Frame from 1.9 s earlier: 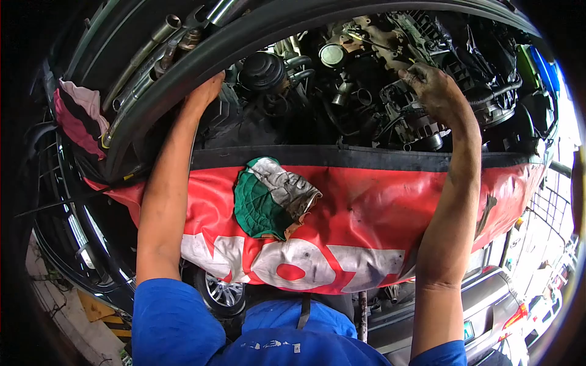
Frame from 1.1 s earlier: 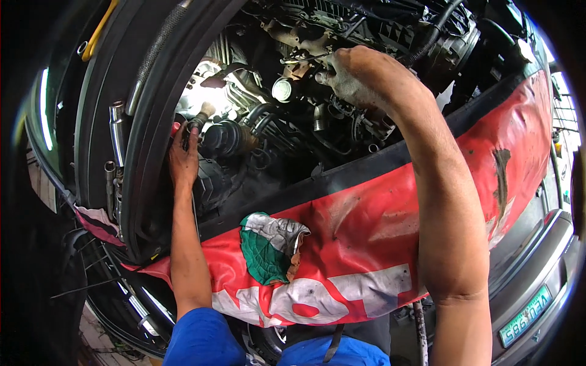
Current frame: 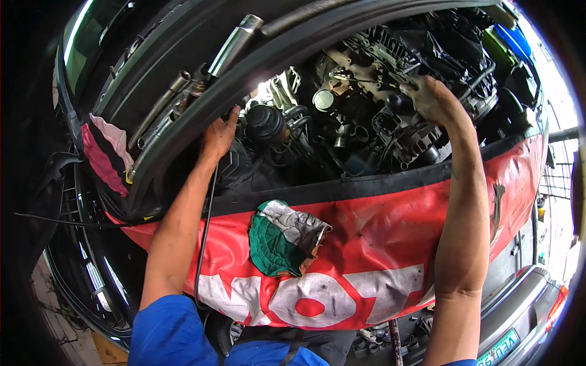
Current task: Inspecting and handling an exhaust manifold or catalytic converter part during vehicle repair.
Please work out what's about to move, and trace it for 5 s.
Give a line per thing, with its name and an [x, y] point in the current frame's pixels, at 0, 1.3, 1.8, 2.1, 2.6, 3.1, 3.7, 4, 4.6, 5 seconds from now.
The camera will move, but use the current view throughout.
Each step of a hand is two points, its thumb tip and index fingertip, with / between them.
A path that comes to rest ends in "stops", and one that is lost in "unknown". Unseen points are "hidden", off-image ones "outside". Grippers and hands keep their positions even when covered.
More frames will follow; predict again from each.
corded work light: [244, 100] hidden hidden hidden hidden [248, 96] [259, 95] [247, 96] [255, 90] [257, 92]
left hand: [239, 108]/[228, 98] [242, 110]/[238, 103] [243, 111]/[241, 108] [238, 112]/[236, 106] [247, 110]/[242, 102] [240, 100]/[234, 93] [235, 101]/[231, 95] [243, 99]/[237, 94] [251, 95]/[249, 83] [259, 97]/[258, 83]
right hand: [408, 81]/[404, 84] [403, 91]/[408, 96] [407, 91]/[414, 97] [402, 90]/[408, 96] [403, 90]/[410, 95] [400, 90]/[404, 87] [401, 103]/[391, 89] [403, 91]/[404, 86] [407, 86]/[407, 89] [407, 87]/[409, 87]

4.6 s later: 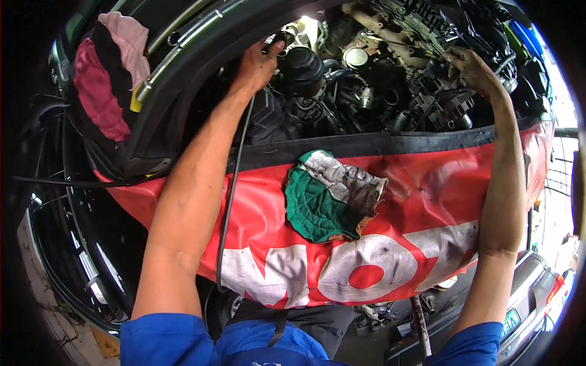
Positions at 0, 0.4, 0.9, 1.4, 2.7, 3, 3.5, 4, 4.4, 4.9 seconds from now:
corded work light: [287, 38] [295, 37] hidden hidden [326, 51] [311, 42] [283, 49] [290, 48] hidden hidden
red fender cover with white lettering: [366, 227] [366, 227] [366, 227] [366, 227] [383, 274] [383, 274] [386, 268] [379, 266] [369, 266] [354, 266]
left hand: [284, 42]/[280, 31] [297, 42]/[295, 30] [351, 76]/[363, 59] [332, 68]/[350, 46] [302, 56]/[288, 49] [291, 55]/[281, 39] [263, 68]/[261, 45] [280, 71]/[278, 46] [303, 69]/[295, 48] [269, 108]/[272, 103]
right hand: [443, 56]/[441, 59] [444, 57]/[443, 58] [446, 62]/[443, 56] [388, 110]/[390, 95] [368, 231]/[371, 227] [367, 224]/[371, 221] [364, 232]/[356, 199] [369, 226]/[358, 203] [370, 216]/[350, 192] [368, 225]/[360, 201]

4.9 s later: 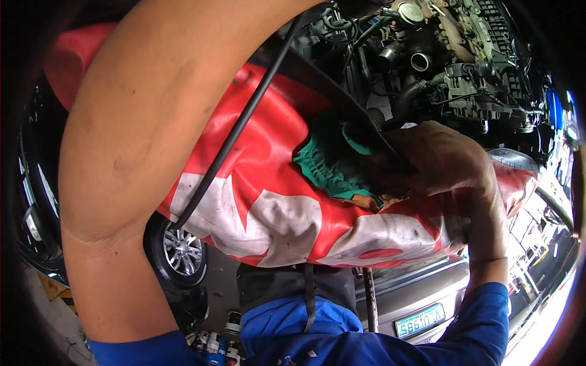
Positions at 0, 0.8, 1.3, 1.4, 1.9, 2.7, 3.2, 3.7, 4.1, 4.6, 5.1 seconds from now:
red fender cover with white lettering: [334, 220] [357, 223] [395, 214] [398, 213] [393, 221] [393, 219] [414, 239] [441, 191] [440, 189] [439, 180] [445, 176]
black ribbed rubber hose: [389, 119] [389, 119] [389, 119] [389, 119] [389, 119] [389, 119] [389, 119] [358, 130] [355, 129] [362, 131] [367, 114]
left hand: outside outside [392, 31]/[398, 15] [385, 36]/[387, 18] [385, 46]/[381, 26] [383, 49]/[378, 31] [368, 101]/[364, 84] [332, 140]/[335, 118] [328, 138]/[338, 113] [352, 148]/[339, 121] [345, 113]/[356, 92]
right hand: [388, 182]/[380, 150] [390, 179]/[385, 150] [397, 168]/[392, 140] [402, 164]/[397, 137] [397, 190]/[393, 172] [394, 186]/[393, 169] [390, 217]/[376, 215] [371, 207]/[355, 199] [367, 197]/[354, 192] [372, 195]/[364, 191] [377, 194]/[366, 188]

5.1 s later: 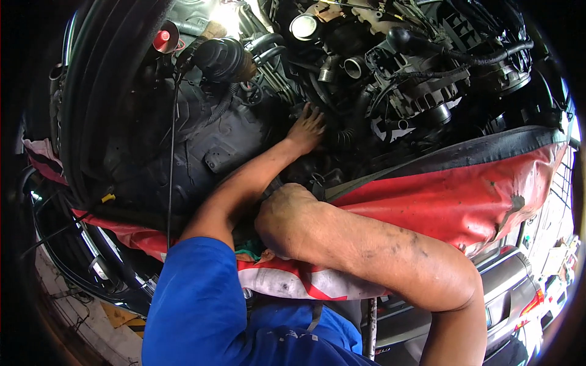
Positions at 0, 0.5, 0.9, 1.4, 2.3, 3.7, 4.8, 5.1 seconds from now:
red fender cover with white lettering: [385, 203] [392, 200] [394, 200] [389, 199] [387, 196] [405, 197] [355, 214] [383, 189]
black ribbed rubber hose: [341, 137] [340, 136] [344, 131] [345, 131] [316, 109] [340, 113] hidden hidden
left hand: [319, 144]/[324, 119] [314, 117]/[292, 118] [333, 101]/[322, 93] [335, 103]/[327, 94] [315, 82]/[308, 75] [339, 80]/[318, 76] [320, 137]/[319, 121] [296, 258]/[284, 234]
right hand: [283, 243]/[282, 237] [289, 235]/[285, 231] [287, 224]/[285, 219] [284, 216]/[285, 208] [274, 190]/[268, 182] [303, 171]/[300, 169] [303, 162]/[311, 143] [287, 152]/[309, 126]

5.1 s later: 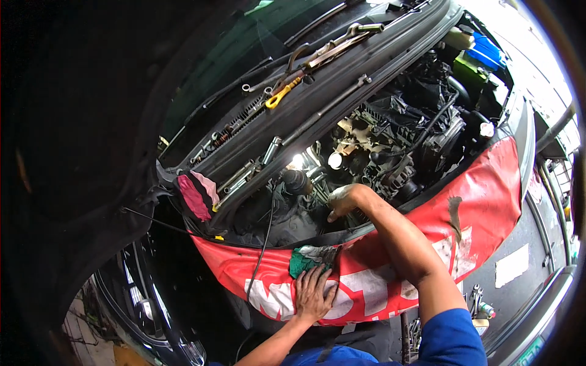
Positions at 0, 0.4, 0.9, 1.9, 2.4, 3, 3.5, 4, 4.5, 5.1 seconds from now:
left hand: [336, 286]/[329, 269] [330, 276]/[323, 266] [331, 263]/[322, 251] [309, 193]/[312, 182] [356, 280]/[347, 274] [330, 321]/[329, 317] [305, 349]/[305, 347] [303, 354]/[302, 352] [286, 333]/[291, 334] [286, 348]/[287, 347]
right hand: [331, 223]/[343, 213] [321, 201]/[320, 193] [303, 328]/[298, 317] outside outside outside outside [406, 360]/[404, 359] [377, 360]/[377, 362] [360, 351]/[360, 352]

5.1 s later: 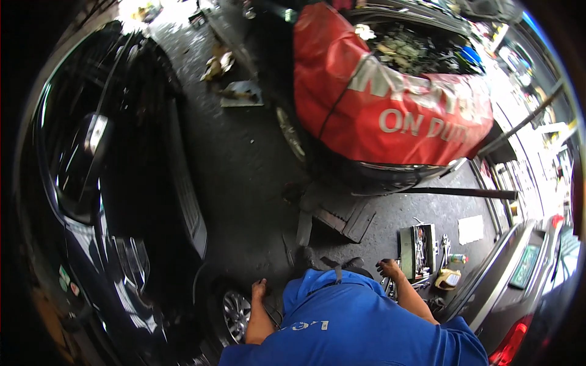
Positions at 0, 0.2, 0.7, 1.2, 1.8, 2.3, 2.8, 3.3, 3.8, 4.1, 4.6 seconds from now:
left hand: [266, 277]/[263, 279] [279, 262]/[275, 263] [289, 253]/[287, 254] [288, 263]/[285, 262] [287, 257]/[287, 261] [296, 252]/[295, 255] [277, 274]/[274, 276] [275, 246]/[274, 246] [231, 268]/[235, 269] [231, 267]/[232, 267] [213, 234]/[218, 237]
right hand: [378, 260]/[376, 265] [390, 264]/[386, 268] [392, 274]/[388, 278] [392, 263]/[387, 267] [390, 271]/[385, 276] [390, 281]/[386, 287] [388, 281]/[384, 285] [380, 276]/[376, 280] [343, 246]/[341, 252] [317, 221]/[323, 221] [269, 152]/[275, 153]

